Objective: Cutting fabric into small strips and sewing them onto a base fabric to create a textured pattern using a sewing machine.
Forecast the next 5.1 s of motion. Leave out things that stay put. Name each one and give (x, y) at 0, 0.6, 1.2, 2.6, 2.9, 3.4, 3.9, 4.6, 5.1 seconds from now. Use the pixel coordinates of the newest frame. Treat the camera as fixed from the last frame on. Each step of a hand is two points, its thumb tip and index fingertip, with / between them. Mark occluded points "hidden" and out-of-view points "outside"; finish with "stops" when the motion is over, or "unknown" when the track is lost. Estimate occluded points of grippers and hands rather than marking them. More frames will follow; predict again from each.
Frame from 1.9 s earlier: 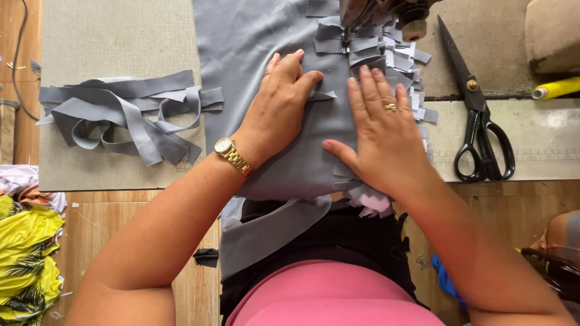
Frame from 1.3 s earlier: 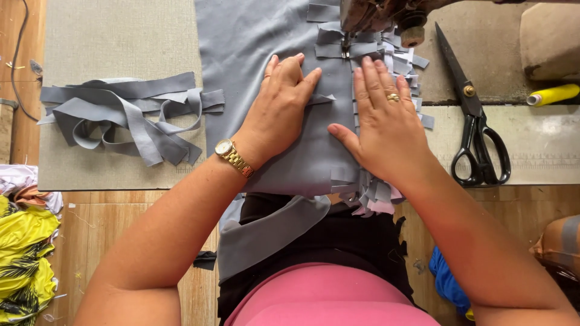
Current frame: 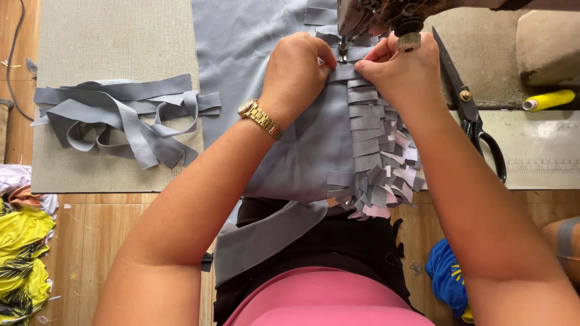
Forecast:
short gray fabric strip: (344, 73) (348, 69) (346, 70) (349, 56) (349, 51) hidden hidden hidden hidden
long gray fabric strip: hidden hidden hidden hidden hidden hidden hidden (129, 61) (311, 255)
left hand: (324, 64)/(334, 68) (322, 81)/(333, 71) (326, 97)/(342, 74) (320, 89)/(341, 65) (321, 81)/(340, 61) (322, 82)/(318, 34) (174, 115)/(194, 85) (110, 59)/(116, 58) (307, 239)/(331, 241)
right hand: (361, 66)/(367, 71) (360, 72)/(361, 61) (357, 88)/(351, 72) (365, 75)/(356, 55) (367, 77)/(358, 51) (370, 76)/(384, 32) (418, 115)/(428, 68) (479, 150)/(489, 131) (357, 262)/(331, 199)

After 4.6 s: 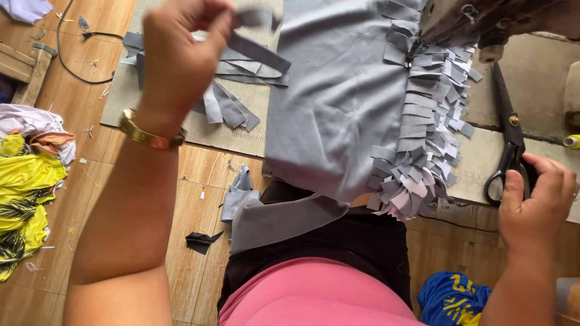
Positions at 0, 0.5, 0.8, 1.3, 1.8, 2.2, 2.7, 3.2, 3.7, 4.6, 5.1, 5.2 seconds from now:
long gray fabric strip: (249, 18) (380, 214) (381, 208) (398, 192) (430, 197) (391, 140) (356, 71) (340, 66) (346, 70) (328, 57) stops
left hand: (236, 13)/(240, 13) (380, 198)/(399, 205) (374, 184)/(389, 187) (366, 178)/(369, 177) (346, 173)/(363, 184) (327, 118)/(347, 128) (388, 88)/(396, 51) (386, 116)/(387, 58) (390, 125)/(381, 60) (396, 71)/(380, 69) (397, 64)/(378, 61) (397, 56)/(380, 47)
right hand: (517, 172)/(529, 157) (423, 226)/(397, 174) (410, 224)/(390, 177) (436, 199)/(432, 200) (497, 207)/(497, 209) (465, 172)/(455, 157) (420, 85)/(414, 81) (415, 90)/(411, 76) (411, 100)/(418, 98) (424, 71)/(434, 79) (415, 63)/(452, 50) (425, 59)/(444, 63)

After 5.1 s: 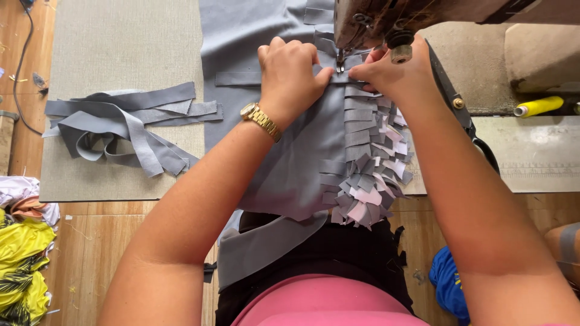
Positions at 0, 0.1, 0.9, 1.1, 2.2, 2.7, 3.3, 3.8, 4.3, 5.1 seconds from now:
black tailor scissors: (460, 110) (460, 110) (460, 110) (460, 110) (460, 110) (459, 115) (353, 155) (341, 120) (418, 142) (495, 109)
long gray fabric strip: (258, 79) (255, 79) (267, 76) (269, 76) (265, 65) (302, 64) (300, 57) (285, 61) (269, 65) (284, 74)
left hand: (332, 69)/(314, 71) (329, 63)/(309, 58) (326, 116)/(335, 82) (327, 117)/(334, 83) (328, 103)/(335, 69) (293, 68)/(296, 58) (296, 54)/(304, 55) (293, 61)/(300, 63) (292, 65)/(290, 61) (271, 85)/(288, 65)
right hand: (348, 67)/(383, 44) (356, 62)/(375, 61) (353, 100)/(350, 84) (353, 100)/(351, 85) (361, 84)/(351, 72) (460, 184)/(472, 161) (429, 196)/(374, 201) (389, 145)/(361, 169) (443, 197)/(447, 195) (464, 149)/(472, 127)

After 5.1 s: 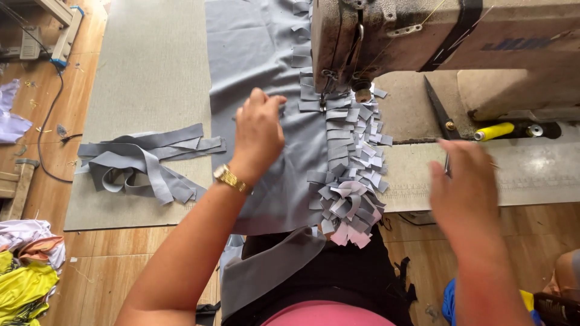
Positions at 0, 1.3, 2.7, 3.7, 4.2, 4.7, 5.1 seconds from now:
long gray fabric strip: (279, 109) (298, 120) (312, 110) (295, 109) (294, 104) stops
left hand: (269, 118)/(282, 101) (303, 126)/(311, 118) (310, 112)/(298, 96) (326, 156)/(323, 117) (326, 153)/(322, 113) (326, 146)/(320, 106) (287, 100)/(289, 90)
right hand: (436, 162)/(442, 143) (339, 135)/(342, 115) (356, 104)/(363, 107) (336, 139)/(339, 124) (339, 133)/(342, 126) (339, 128)/(341, 122) (453, 174)/(475, 155)

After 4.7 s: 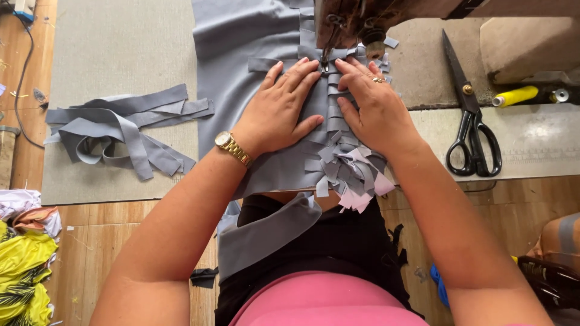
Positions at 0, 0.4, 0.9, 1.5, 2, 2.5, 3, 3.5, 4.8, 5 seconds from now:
black tailor scissors: (469, 97) (469, 97) (416, 134) (321, 111) (350, 134) (451, 107) stops
long gray fabric strip: (288, 64) (292, 67) (286, 60) (278, 57) (263, 57) (280, 85) (286, 94) (311, 118) (324, 78) (327, 77)
left hand: (325, 118)/(318, 72) (281, 65)/(284, 52) (264, 55)/(263, 52) (258, 53)/(265, 52) (246, 51)/(253, 50) (274, 85)/(287, 77) (280, 130)/(275, 92) (306, 121)/(320, 112) (319, 111)/(323, 83) (314, 117)/(319, 88)
right hand: (340, 98)/(342, 90) (461, 150)/(487, 130) (454, 206)/(436, 186) (371, 128)/(345, 161) (375, 180)/(375, 179) (456, 163)/(470, 142) (304, 177)/(303, 143) (344, 147)/(339, 110) (338, 105)/(329, 86) (339, 107)/(333, 88)

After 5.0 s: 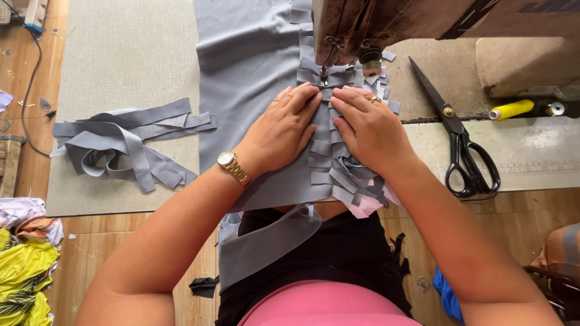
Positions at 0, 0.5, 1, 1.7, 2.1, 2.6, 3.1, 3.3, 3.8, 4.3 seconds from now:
bunch of gray fabric strips: (125, 142) (125, 142) (125, 142) (125, 142) (125, 142) (125, 142) (140, 135) (142, 133) (282, 154) (480, 105)
long gray fabric strip: (326, 91) (327, 90) (327, 89) (328, 79) (330, 77) (319, 77) stops
curled gray fabric strip: hidden hidden hidden hidden hidden hidden hidden hidden (175, 127) (186, 149)
left hand: (314, 129)/(319, 100) (314, 130)/(319, 97) (313, 127)/(318, 96) (311, 118)/(317, 85) (314, 113)/(319, 80) (181, 132)/(223, 102) (138, 144)/(150, 104) (135, 127)/(133, 118) (289, 159)/(295, 150) (441, 115)/(431, 98)
right hand: (338, 119)/(332, 101) (337, 116)/(331, 100) (337, 116)/(333, 100) (339, 104)/(333, 86) (342, 99)/(337, 85) (372, 89)/(369, 91) (376, 88)/(374, 91) (374, 89)/(372, 92) (313, 221)/(334, 102) (530, 114)/(535, 102)

